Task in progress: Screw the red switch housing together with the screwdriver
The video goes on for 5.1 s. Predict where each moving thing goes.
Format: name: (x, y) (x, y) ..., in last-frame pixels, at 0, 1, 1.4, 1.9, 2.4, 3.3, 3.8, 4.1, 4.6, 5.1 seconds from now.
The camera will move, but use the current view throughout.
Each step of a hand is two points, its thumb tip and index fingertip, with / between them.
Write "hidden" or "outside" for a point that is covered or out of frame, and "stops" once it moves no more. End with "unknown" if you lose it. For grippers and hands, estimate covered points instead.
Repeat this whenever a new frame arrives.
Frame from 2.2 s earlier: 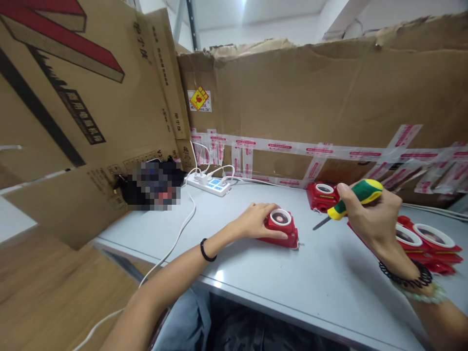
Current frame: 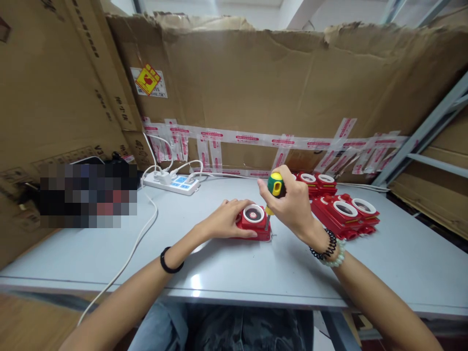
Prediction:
red switch housing with white ring: (253, 222) (227, 218) (230, 215) (231, 214) (229, 211) (236, 219) (252, 232) stops
green and yellow screwdriver: (273, 195) (285, 204) (291, 207) (292, 207) (319, 211) (269, 268) (303, 208) (289, 210) (287, 210) (274, 207)
small metal hammer with white cord: (273, 235) (273, 235) (273, 235) (273, 235) (273, 235) (253, 274) (261, 276) stops
left hand: (257, 236)/(256, 209) (231, 233)/(235, 208) (231, 230)/(237, 203) (232, 228)/(238, 201) (231, 225)/(236, 199) (238, 235)/(244, 207) (258, 252)/(262, 220) stops
right hand: (261, 183)/(271, 183) (286, 191)/(291, 193) (293, 192)/(298, 196) (296, 192)/(302, 196) (308, 193)/(318, 195) (273, 278)/(267, 278) (301, 177)/(308, 190) (289, 182)/(295, 193) (280, 185)/(287, 199) (263, 190)/(278, 198)

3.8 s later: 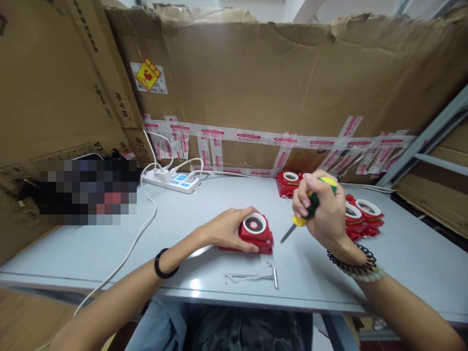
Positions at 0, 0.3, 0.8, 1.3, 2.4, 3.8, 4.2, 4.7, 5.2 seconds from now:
green and yellow screwdriver: (307, 210) (292, 211) (290, 212) (277, 208) (277, 213) (275, 210) (278, 212) (272, 206) (273, 209)
right hand: (306, 177)/(313, 191) (293, 182)/(299, 194) (283, 185)/(290, 200) (265, 191)/(281, 199) (262, 191)/(288, 201) (261, 209)/(273, 198) (272, 200)/(276, 193) (266, 197)/(273, 188) (259, 196)/(265, 190)

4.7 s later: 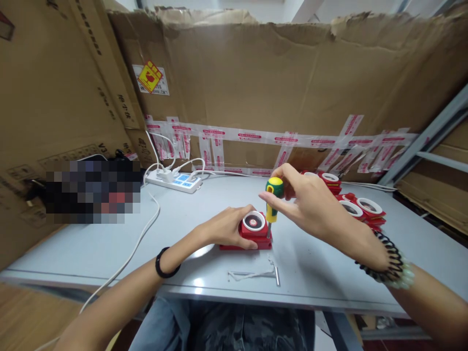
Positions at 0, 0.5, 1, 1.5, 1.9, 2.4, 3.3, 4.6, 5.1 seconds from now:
green and yellow screwdriver: (273, 204) (274, 207) (283, 206) (279, 204) (282, 206) (277, 203) (282, 203) (302, 196) (279, 232)
right hand: (267, 195)/(274, 186) (260, 194)/(266, 188) (273, 195)/(279, 185) (270, 197)/(277, 183) (272, 197)/(282, 183) (274, 204)/(275, 182) (272, 201)/(281, 184) (292, 195)/(292, 182) (265, 235)/(271, 239)

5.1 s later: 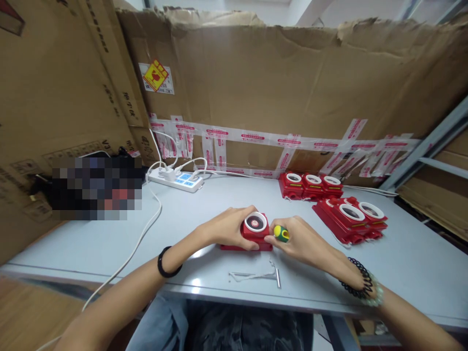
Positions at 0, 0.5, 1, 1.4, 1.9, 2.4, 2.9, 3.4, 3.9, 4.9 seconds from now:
green and yellow screwdriver: (282, 234) (279, 235) (280, 252) (311, 220) (286, 195) (284, 194) (275, 188) (277, 193) stops
long silver screw: (267, 238) (266, 239) (266, 256) (258, 263) stops
right hand: (268, 236)/(274, 241) (272, 237)/(277, 242) (274, 255)/(269, 257) (283, 208)/(296, 222) (289, 162)/(294, 179) (288, 161)/(291, 178) (267, 170)/(279, 179) (269, 178)/(284, 185) (273, 188)/(274, 190) (269, 185)/(272, 182)

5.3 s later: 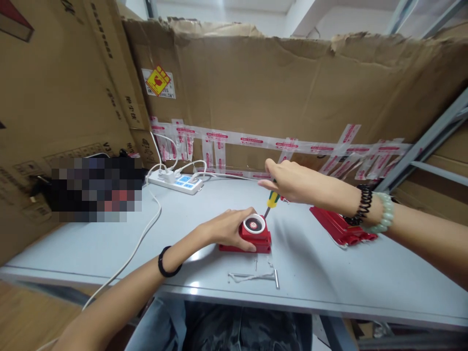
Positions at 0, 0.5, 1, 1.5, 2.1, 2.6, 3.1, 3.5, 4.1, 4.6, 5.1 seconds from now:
green and yellow screwdriver: (273, 196) (275, 194) (277, 197) (276, 196) (273, 190) (290, 181) (276, 211) (273, 215) (283, 208) (275, 261) (323, 218)
long silver screw: hidden hidden hidden hidden hidden hidden (265, 217) (264, 217) (271, 214) (264, 266) (263, 266)
left hand: (256, 252)/(256, 224) (255, 252)/(256, 224) (256, 251)/(257, 224) (256, 251)/(259, 223) (256, 252)/(257, 223) (256, 252)/(257, 223) (256, 251)/(257, 224) (256, 251)/(256, 224) (256, 251)/(257, 222) (260, 248)/(257, 222) (242, 226)/(261, 204)
right hand: (265, 184)/(269, 178) (273, 192)/(263, 177) (269, 188)/(271, 175) (271, 195)/(268, 176) (267, 186)/(270, 175) (281, 176)/(277, 170) (266, 220)/(263, 218) (269, 221)/(266, 221) (276, 217)/(271, 215) (272, 264)/(265, 266) (294, 193)/(297, 200)

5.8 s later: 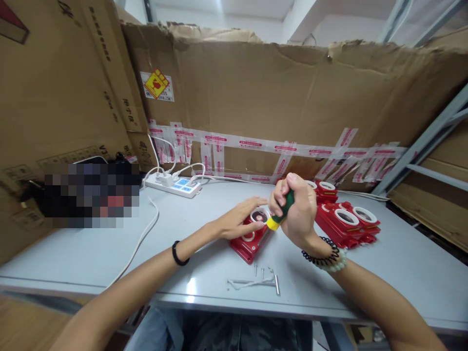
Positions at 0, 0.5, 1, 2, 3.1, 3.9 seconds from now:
green and yellow screwdriver: (280, 212) (273, 216) (261, 213) (266, 214) (262, 213) (271, 211)
left hand: (264, 225)/(270, 210) (263, 222)/(268, 216) (256, 218)/(259, 211) stops
right hand: (288, 173)/(286, 194) (280, 179)/(278, 200) (247, 199)/(256, 203) (265, 212)/(272, 212) (258, 217)/(247, 209) (264, 210)/(254, 191)

